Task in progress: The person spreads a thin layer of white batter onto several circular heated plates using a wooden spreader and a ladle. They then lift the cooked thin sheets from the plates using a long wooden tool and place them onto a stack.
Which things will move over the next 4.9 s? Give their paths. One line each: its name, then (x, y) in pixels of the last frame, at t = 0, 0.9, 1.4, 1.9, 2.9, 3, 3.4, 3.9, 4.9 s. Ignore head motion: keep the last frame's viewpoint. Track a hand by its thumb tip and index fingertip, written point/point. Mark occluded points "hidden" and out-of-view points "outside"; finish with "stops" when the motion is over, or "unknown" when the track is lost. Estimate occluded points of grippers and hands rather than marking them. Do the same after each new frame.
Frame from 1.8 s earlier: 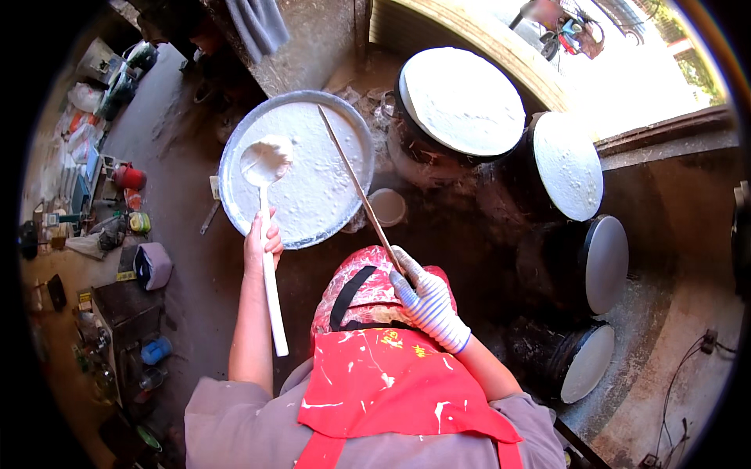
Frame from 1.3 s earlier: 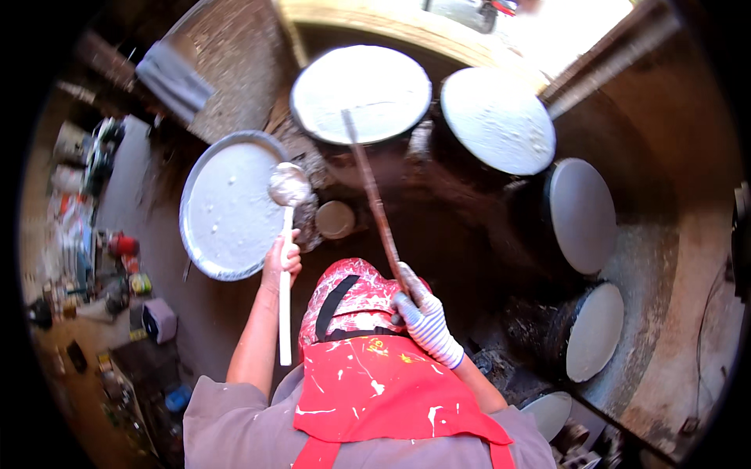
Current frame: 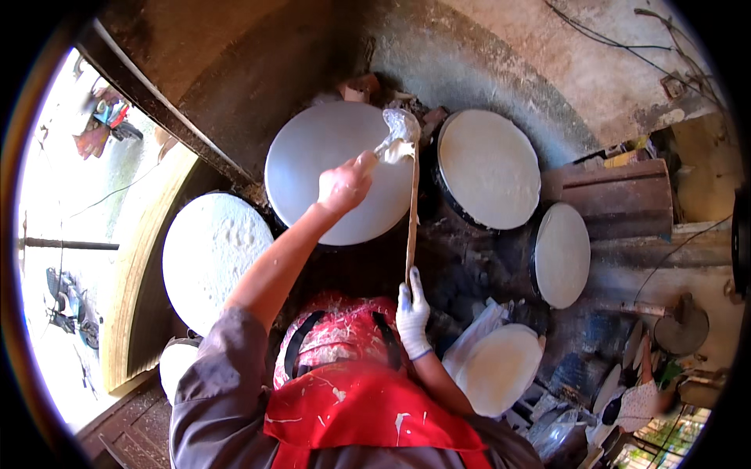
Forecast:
metal ladle with long pale handle: (378, 152) (295, 160) (281, 182) (272, 207) (269, 264) (272, 263) (273, 285) (281, 290) (289, 310)
long flat wooden spreader: (413, 217) (366, 163) (352, 153) (337, 161) (353, 176) (354, 125) (351, 179) (363, 136) (355, 217)
left hand: (367, 171)/(369, 161) (298, 161)/(296, 146) (286, 180)/(277, 165) (274, 195)/(277, 196) (265, 249)/(265, 246) (268, 250)/(268, 247) (266, 269)/(267, 265) (275, 275)/(274, 270) (289, 297)/(288, 272)
right hand: (404, 281)/(414, 265) (361, 202)/(368, 193) (361, 202)/(364, 191) (371, 204)/(367, 197) (401, 181)/(392, 173) (396, 153)/(391, 147) (403, 169)/(392, 163) (405, 163)/(397, 159) (359, 275)/(356, 262)

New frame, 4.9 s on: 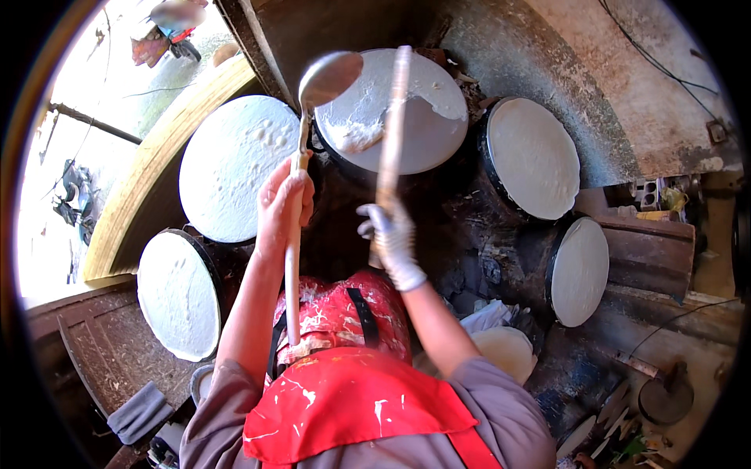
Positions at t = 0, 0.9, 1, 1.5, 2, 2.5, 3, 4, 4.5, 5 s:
metal ladle with long pale handle: (297, 193) (294, 226) (298, 226) (331, 229) (347, 230) (333, 213) (311, 206) (309, 219) (334, 215) (322, 160)
long flat wooden spreader: (392, 147) (374, 184) (361, 190) (458, 159) (421, 198) (459, 156) (459, 132) (418, 120) (421, 133) (413, 145)
left hand: (304, 174)/(312, 159) (291, 216)/(302, 206) (292, 218)/(305, 208) (325, 220)/(337, 208) (336, 223)/(353, 211) (323, 211)/(340, 200) (301, 207)/(321, 197) (302, 222)/(319, 212) (324, 216)/(342, 205) (332, 132)/(340, 136)
right hand: (378, 204)/(379, 194) (404, 221)/(394, 231) (396, 231)/(387, 244) (481, 189)/(472, 206) (462, 220)/(459, 236) (485, 189)/(474, 207) (458, 180)/(465, 161) (428, 162)/(431, 150) (432, 187)/(436, 174) (458, 172)/(451, 162)

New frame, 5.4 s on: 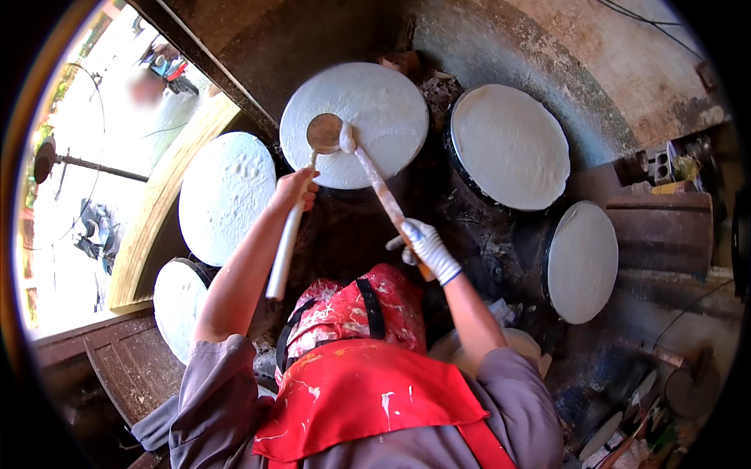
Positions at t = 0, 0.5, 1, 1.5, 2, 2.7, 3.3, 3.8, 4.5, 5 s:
metal ladle with long pale handle: (303, 193) (258, 138) (227, 202) (272, 173) (313, 164) (302, 208) (355, 276) (401, 330) (376, 302) (407, 285)
long flat wooden spreader: (383, 193) (386, 199) (317, 206) (402, 122) (536, 87) (650, 177) (466, 376) (443, 330) (366, 299) (399, 280)
thin round cooked sheet: (509, 147) (509, 147) (509, 147) (509, 147) (502, 151) (558, 160) (493, 368) (480, 355) stops
left hand: (309, 169)/(318, 175) (258, 103)/(270, 101) (226, 173)/(240, 165) (264, 154)/(284, 142) (299, 156)/(325, 142) (296, 191)/(322, 183) (353, 258)/(382, 262) (402, 319)/(422, 320) (369, 320)/(376, 310) (405, 309)/(404, 302)
right hand: (406, 220)/(398, 219) (385, 248)/(388, 235) (353, 239)/(355, 232) (401, 169)/(407, 154) (552, 129)/(558, 126) (636, 207)/(642, 201) (471, 421)/(483, 410) (445, 373)/(460, 361) (385, 332)/(376, 338) (496, 255)/(490, 253)

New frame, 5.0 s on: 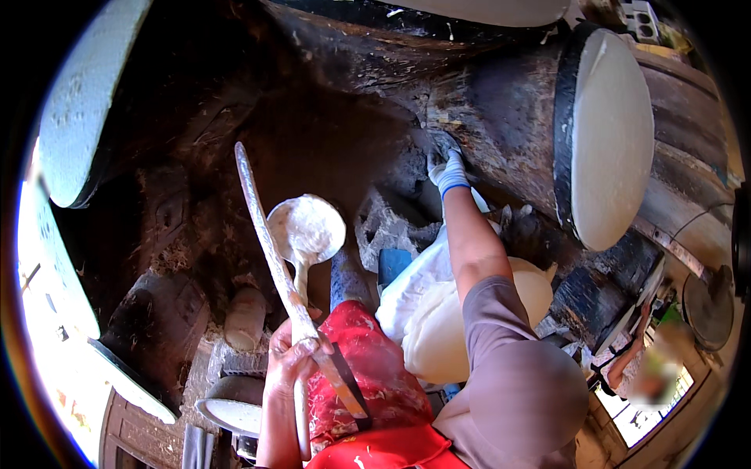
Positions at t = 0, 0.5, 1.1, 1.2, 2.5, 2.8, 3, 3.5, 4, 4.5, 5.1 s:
metal ladle with long pale handle: (302, 287) (304, 279) (240, 331) (237, 339) (274, 412) (279, 415) (284, 462) outside outside (238, 440) (498, 96)
long flat wooden spreader: (285, 284) (285, 275) (232, 324) (227, 329) (257, 448) (263, 444) (265, 466) outside outside (254, 437) (616, 207)
left hand: (309, 343)/(312, 312) (315, 338)/(318, 307) (264, 381)/(266, 347) (261, 386)/(265, 355) (266, 411)/(272, 409) (267, 416)/(270, 410) (272, 462)/(269, 456) outside/(269, 464) outside/(291, 464) (235, 442)/(237, 430) (594, 30)/(578, 30)
right hand: (449, 149)/(440, 146) (448, 149)/(444, 145) (307, 409)/(295, 394) (310, 411)/(299, 396) (276, 460)/(267, 451) (281, 453)/(274, 444) outside/(282, 468) outside outside (335, 460)/(314, 449) (526, 359)/(565, 328)

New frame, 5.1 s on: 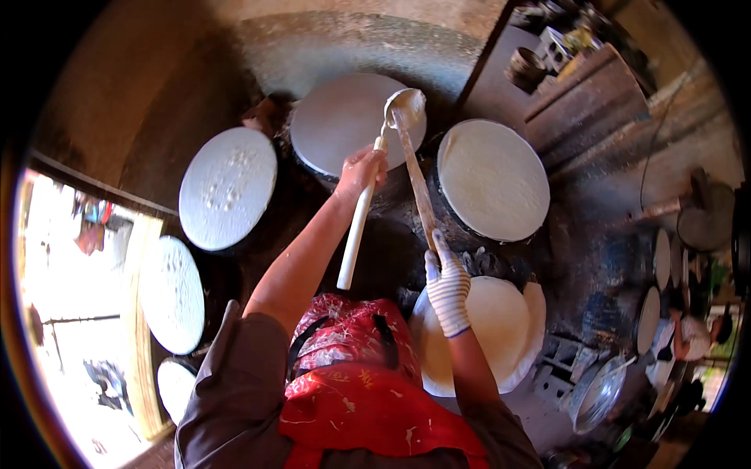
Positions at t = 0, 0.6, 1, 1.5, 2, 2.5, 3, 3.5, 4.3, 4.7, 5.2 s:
metal ladle with long pale handle: (371, 178) (378, 125) (368, 115) (330, 115) (314, 126) (311, 134) (297, 142) (284, 152) (279, 172) (279, 180) (274, 195)
long flat wooden spreader: (418, 185) (408, 177) (398, 153) (400, 137) (408, 135) (373, 120) (354, 121) (355, 129) (355, 125) (355, 118) (340, 127)
left hand: (381, 154)/(387, 152) (376, 136)/(388, 117) (368, 122)/(375, 104) (336, 115)/(339, 99) (322, 120)/(321, 107) (320, 124)/(318, 119) (304, 131)/(306, 130) (285, 139)/(291, 140) (276, 158)/(282, 159) (274, 166)/(281, 166) (270, 176)/(277, 177)
right hand: (432, 258)/(439, 237) (384, 242)/(397, 228) (368, 182)/(379, 182) (373, 167)/(386, 165) (387, 170)/(396, 167) (370, 164)/(371, 159) (373, 162)/(372, 158) (390, 158)/(387, 154) (399, 145)/(392, 142) (393, 129)/(388, 126) (389, 133)/(384, 130)

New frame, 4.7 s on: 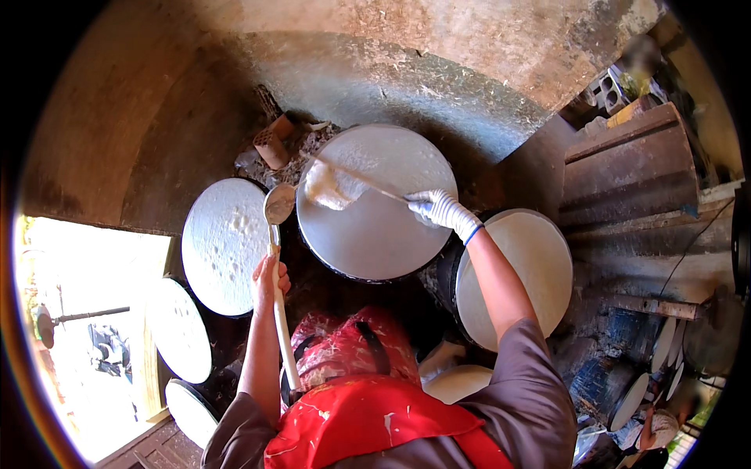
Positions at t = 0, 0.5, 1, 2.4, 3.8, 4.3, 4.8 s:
metal ladle with long pale handle: (276, 270) (271, 287) (269, 298) (249, 322) (295, 342) (283, 326) (267, 319)
long flat wooden spreader: (370, 184) (349, 199) (368, 240) (378, 295) (440, 271) (440, 260) (437, 236)
left hand: (270, 254)/(279, 249) (265, 269)/(274, 263) (269, 283)/(276, 276) (242, 322)/(261, 308) (285, 341)/(305, 327) (273, 327)/(294, 314) (259, 319)/(280, 306)
right hand: (411, 206)/(407, 198) (406, 215)/(401, 206) (424, 252)/(417, 244) (379, 334)/(372, 330) (451, 307)/(442, 320) (452, 292)/(440, 305) (428, 278)/(439, 257)

